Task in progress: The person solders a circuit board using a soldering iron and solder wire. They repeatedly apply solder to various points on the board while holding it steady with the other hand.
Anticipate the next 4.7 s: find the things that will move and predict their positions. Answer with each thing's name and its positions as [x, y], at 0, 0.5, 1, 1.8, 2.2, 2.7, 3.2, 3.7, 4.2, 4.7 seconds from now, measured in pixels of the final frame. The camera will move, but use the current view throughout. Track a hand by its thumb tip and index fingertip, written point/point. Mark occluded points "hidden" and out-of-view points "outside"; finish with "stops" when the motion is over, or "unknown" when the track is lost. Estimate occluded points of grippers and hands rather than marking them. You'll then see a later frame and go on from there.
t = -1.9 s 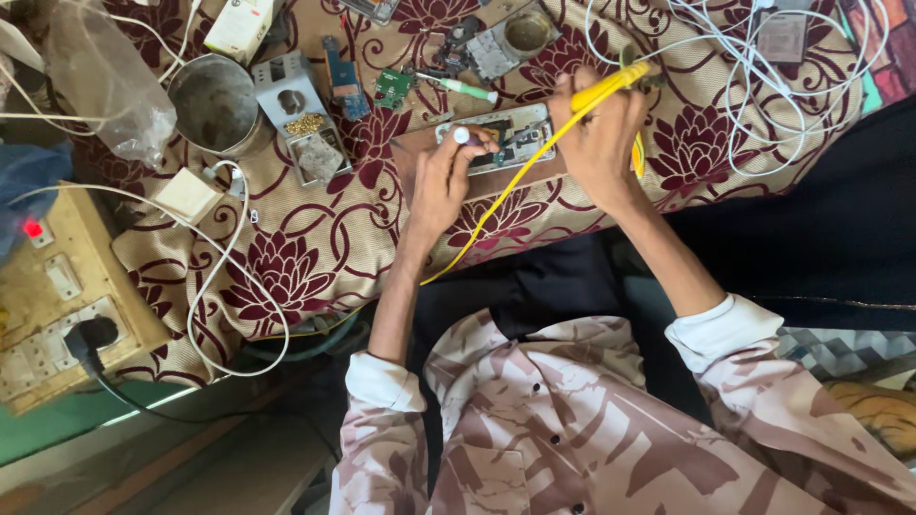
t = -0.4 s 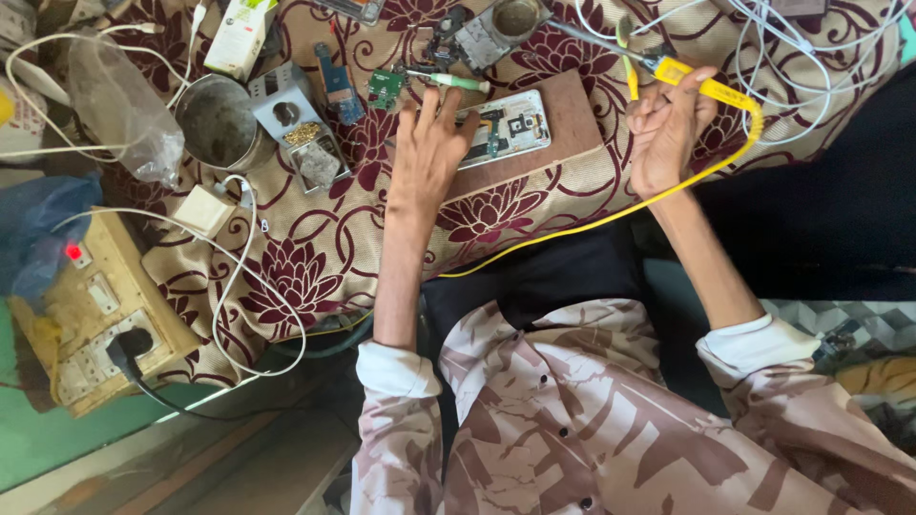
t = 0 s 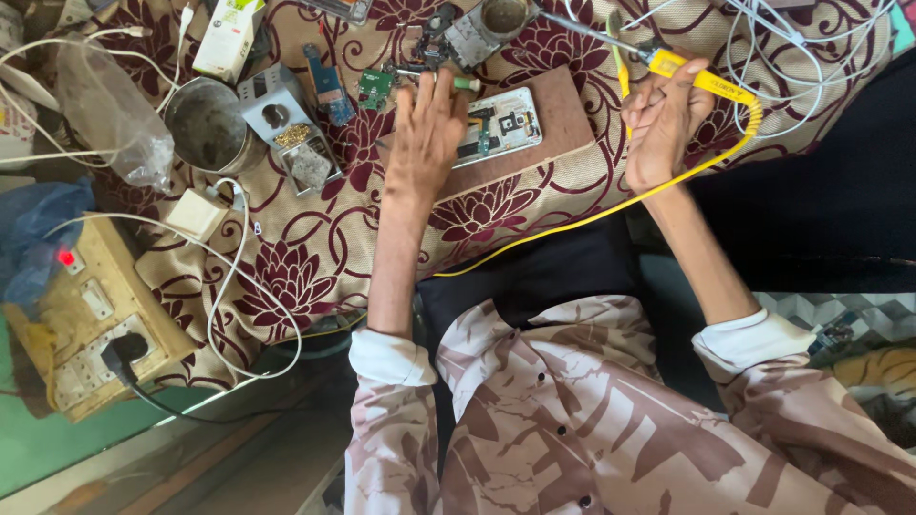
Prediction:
yellow soldering iron: [664, 63] [671, 62] [667, 60] [654, 60] [677, 54] [665, 66] [690, 68] [665, 71] [631, 89] [617, 96]
left hand: [441, 114]/[445, 99] [452, 107]/[453, 96] [446, 165]/[465, 148] [466, 163]/[489, 145] [469, 169]/[489, 153] [456, 164]/[489, 155] [462, 168]/[485, 147] [421, 178]/[441, 159] [425, 214]/[436, 214] [448, 184]/[418, 189]
right hand: [703, 63]/[668, 89] [711, 64]/[673, 89] [691, 58]/[660, 65] [668, 60]/[650, 56] [702, 47]/[687, 90] [690, 57]/[678, 87] [715, 65]/[692, 98] [713, 60]/[672, 107] [672, 85]/[634, 93] [651, 95]/[623, 86]

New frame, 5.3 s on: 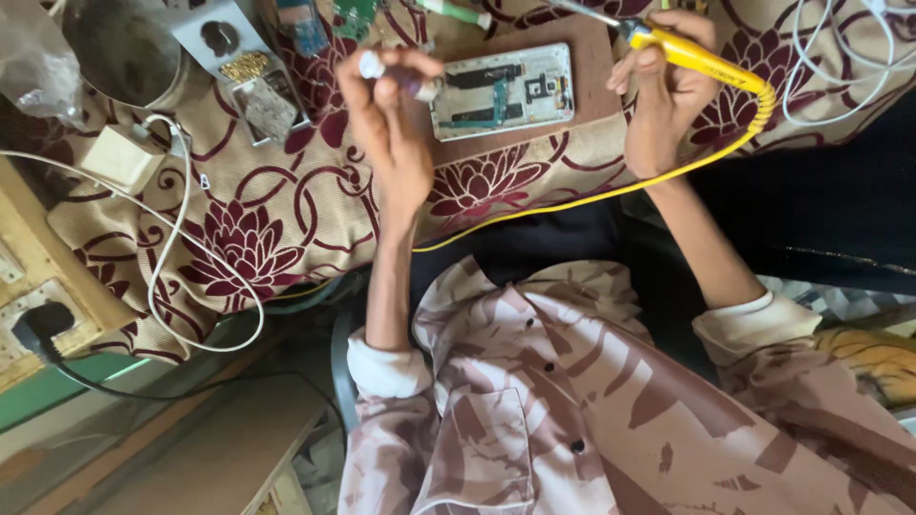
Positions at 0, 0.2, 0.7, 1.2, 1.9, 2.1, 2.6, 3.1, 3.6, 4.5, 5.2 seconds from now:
yellow soldering iron: [658, 43] [655, 66] [622, 39] [665, 104] [652, 90] stops
purple screwdriver with white cap: [405, 79] [475, 62] [459, 97] [455, 93] [441, 73] [444, 76] stops
left hand: [383, 74]/[400, 51] [458, 61]/[470, 50] [448, 105]/[455, 81] [463, 98]/[454, 79] [454, 89]/[453, 62] [457, 90]/[453, 66] [464, 93]/[459, 70] [468, 94]/[466, 73] stops
right hand: [651, 51]/[660, 22] [650, 72]/[664, 48] [604, 41]/[621, 12] [702, 89]/[676, 91] [680, 70]/[672, 67] [678, 71]/[670, 70] [674, 71]/[664, 71] [675, 69]/[663, 70] [677, 70]/[659, 72] [678, 69]/[664, 70] [680, 69]/[670, 65]

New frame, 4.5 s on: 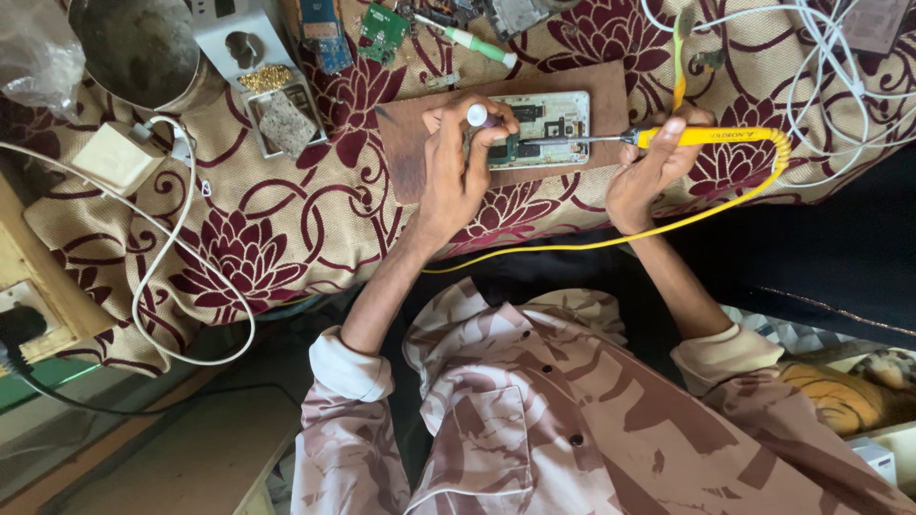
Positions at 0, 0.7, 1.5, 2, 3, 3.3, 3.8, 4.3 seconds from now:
yellow soldering iron: [651, 137] [653, 136] [736, 42] outside outside outside [732, 80] [654, 134]
purple screwdriver with white cap: [484, 119] [486, 118] [488, 115] [500, 112] [500, 110] [498, 106] [484, 108] [478, 116]
right hand: [682, 121]/[667, 120] [683, 121]/[673, 115] [733, 40]/[737, 36] outside outside outside [765, 92]/[741, 69] [690, 118]/[674, 117]

